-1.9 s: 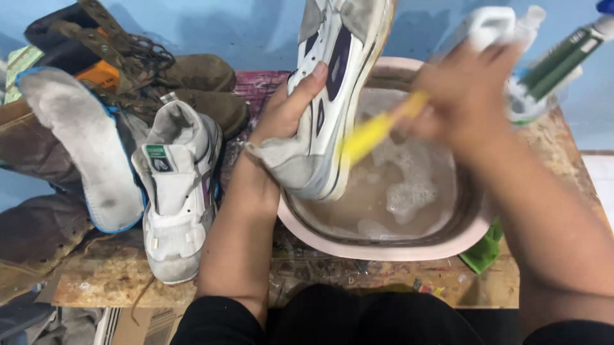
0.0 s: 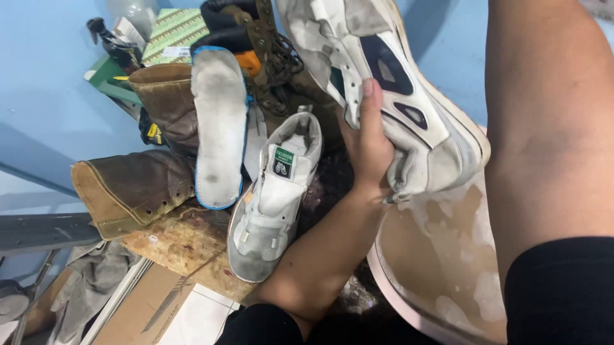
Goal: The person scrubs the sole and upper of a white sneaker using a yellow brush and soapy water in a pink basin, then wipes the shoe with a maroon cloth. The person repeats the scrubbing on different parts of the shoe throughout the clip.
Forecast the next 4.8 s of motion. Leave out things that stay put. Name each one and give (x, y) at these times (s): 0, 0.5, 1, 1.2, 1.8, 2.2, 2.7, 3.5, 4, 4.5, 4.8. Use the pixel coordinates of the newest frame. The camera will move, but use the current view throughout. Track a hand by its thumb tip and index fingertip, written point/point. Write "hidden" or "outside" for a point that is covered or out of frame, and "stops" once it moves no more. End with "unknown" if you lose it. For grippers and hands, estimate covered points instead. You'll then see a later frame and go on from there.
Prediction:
white sneaker with purple panels: (393, 96) (411, 107) (469, 141) (456, 133) (468, 132) (468, 132) (479, 136) (472, 134) (478, 146) (479, 169) (485, 173)
yellow brush: hidden outside outside outside outside outside outside outside outside (493, 209) (497, 211)
left hand: (370, 74)/(355, 59) (407, 87)/(395, 71) (479, 127)/(477, 98) (462, 123)/(464, 98) (475, 120)/(480, 91) (477, 120)/(478, 89) (485, 123)/(492, 90) (476, 119)/(491, 105) (486, 125)/(501, 122) (491, 153)/(490, 172) (505, 157)/(493, 157)

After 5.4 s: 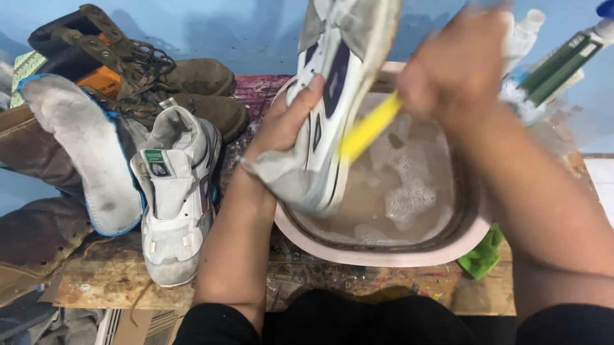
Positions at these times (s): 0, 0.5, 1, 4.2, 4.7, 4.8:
white sneaker with purple panels: (329, 103) (320, 95) (335, 102) (304, 76) (315, 96) (326, 98)
yellow brush: (377, 122) (343, 188) (388, 105) (553, 116) (364, 145) (371, 129)
left hand: (319, 83)/(338, 77) (312, 71)/(322, 71) (324, 78)/(341, 63) (291, 57)/(299, 45) (313, 70)/(321, 66) (318, 75)/(297, 82)
right hand: (414, 63)/(421, 77) (358, 146)/(389, 147) (425, 44)/(454, 74) (568, 116)/(547, 116) (387, 72)/(410, 91) (391, 82)/(404, 92)

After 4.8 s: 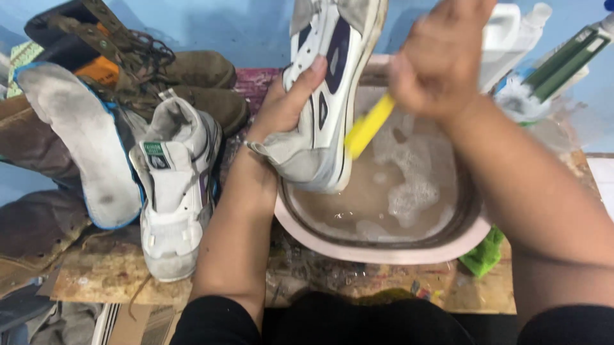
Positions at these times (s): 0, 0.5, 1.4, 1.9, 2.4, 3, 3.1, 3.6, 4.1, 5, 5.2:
white sneaker with purple panels: (328, 88) (329, 85) (326, 85) (313, 78) (313, 76) (322, 80) (318, 78) (321, 79) (326, 85) (335, 98) (330, 84)
yellow brush: (374, 120) (377, 119) (354, 171) (362, 153) (360, 153) (356, 165) (364, 149) (359, 168) (360, 178) (381, 116) (355, 169)
left hand: (320, 63)/(299, 72) (325, 63)/(338, 68) (322, 64)/(322, 64) (310, 54)/(318, 52) (307, 51)/(309, 44) (318, 59)/(326, 57) (317, 57)/(322, 56) (321, 57)/(329, 57) (321, 62)/(327, 54) (329, 77)/(336, 68) (324, 64)/(328, 56)
right hand: (396, 72)/(409, 82) (399, 78)/(420, 66) (378, 109)/(396, 112) (382, 101)/(412, 109) (380, 100)/(407, 111) (373, 96)/(407, 112) (380, 81)/(410, 98) (386, 98)/(399, 94) (389, 100)/(406, 107) (403, 72)/(425, 88) (387, 99)/(398, 105)

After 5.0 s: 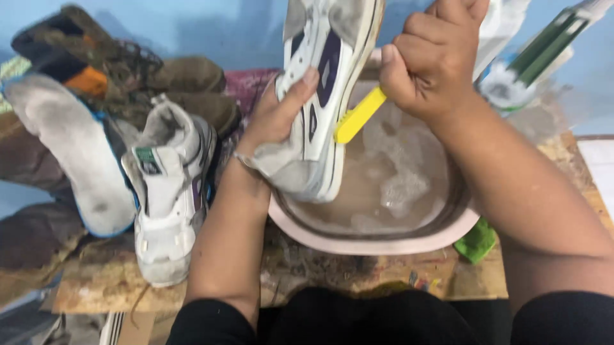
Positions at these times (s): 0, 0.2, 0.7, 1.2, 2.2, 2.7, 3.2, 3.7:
white sneaker with purple panels: (321, 94) (315, 81) (314, 79) (296, 66) (304, 70) stops
yellow brush: (366, 109) (344, 163) (449, 64) outside (360, 153) (348, 151) (350, 148) (353, 148)
left hand: (313, 73)/(321, 64) (307, 61)/(312, 53) (302, 74)/(304, 58) (286, 62)/(293, 40) (296, 55)/(289, 46) (297, 55)/(289, 51) (293, 54)/(286, 44) (291, 56)/(285, 41)
right hand: (385, 64)/(408, 79) (371, 92)/(383, 97) (510, 1)/(521, 53) outside (372, 99)/(409, 109) (358, 89)/(391, 103) (362, 82)/(395, 102) (375, 90)/(404, 103)

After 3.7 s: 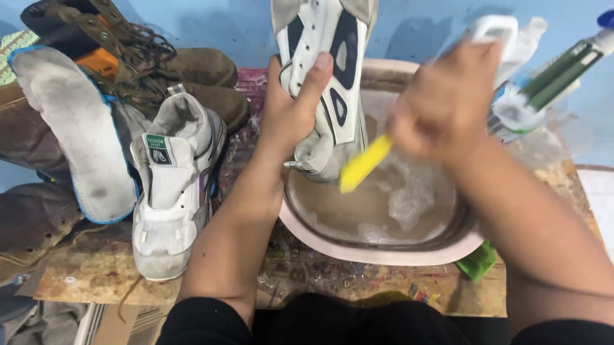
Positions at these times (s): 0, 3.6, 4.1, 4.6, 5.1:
white sneaker with purple panels: (328, 77) (302, 60) (297, 61) (296, 64) (345, 86)
yellow brush: (371, 157) (361, 160) (358, 153) (382, 135) (393, 129)
left hand: (319, 60)/(311, 44) (279, 38)/(269, 17) (276, 40)/(297, 45) (276, 41)/(294, 42) (341, 62)/(344, 76)
right hand: (400, 101)/(427, 117) (459, 111)/(461, 102) (417, 111)/(427, 106) (438, 71)/(466, 93) (436, 65)/(447, 94)

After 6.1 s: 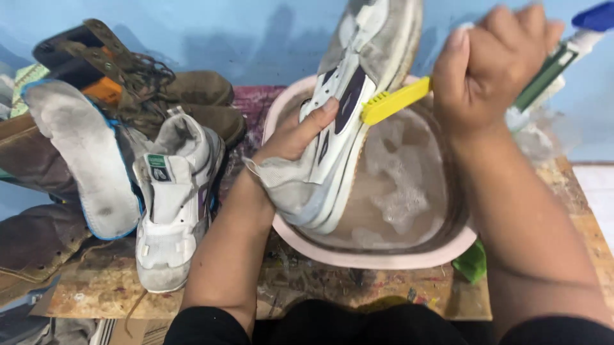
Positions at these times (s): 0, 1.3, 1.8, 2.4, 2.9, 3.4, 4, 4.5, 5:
white sneaker with purple panels: (343, 115) (315, 98) (291, 89) (302, 94) (335, 105) (344, 115) (346, 112) (348, 119) (350, 120)
yellow brush: (403, 98) (608, 99) outside (576, 123) (475, 83) (385, 129) (396, 110) (455, 44) (459, 56)
left hand: (335, 100)/(346, 87) (301, 96)/(318, 80) (281, 92)/(288, 64) (288, 81)/(313, 61) (326, 86)/(354, 97) (341, 106)/(337, 66) (341, 106)/(338, 64) (338, 110)/(332, 70) (344, 116)/(336, 70)
right hand: (455, 44)/(459, 75) outside outside (613, 119)/(609, 107) (516, 83)/(512, 80) (432, 75)/(462, 70) (465, 39)/(481, 61) (505, 9)/(512, 48) (501, 27)/(508, 48)

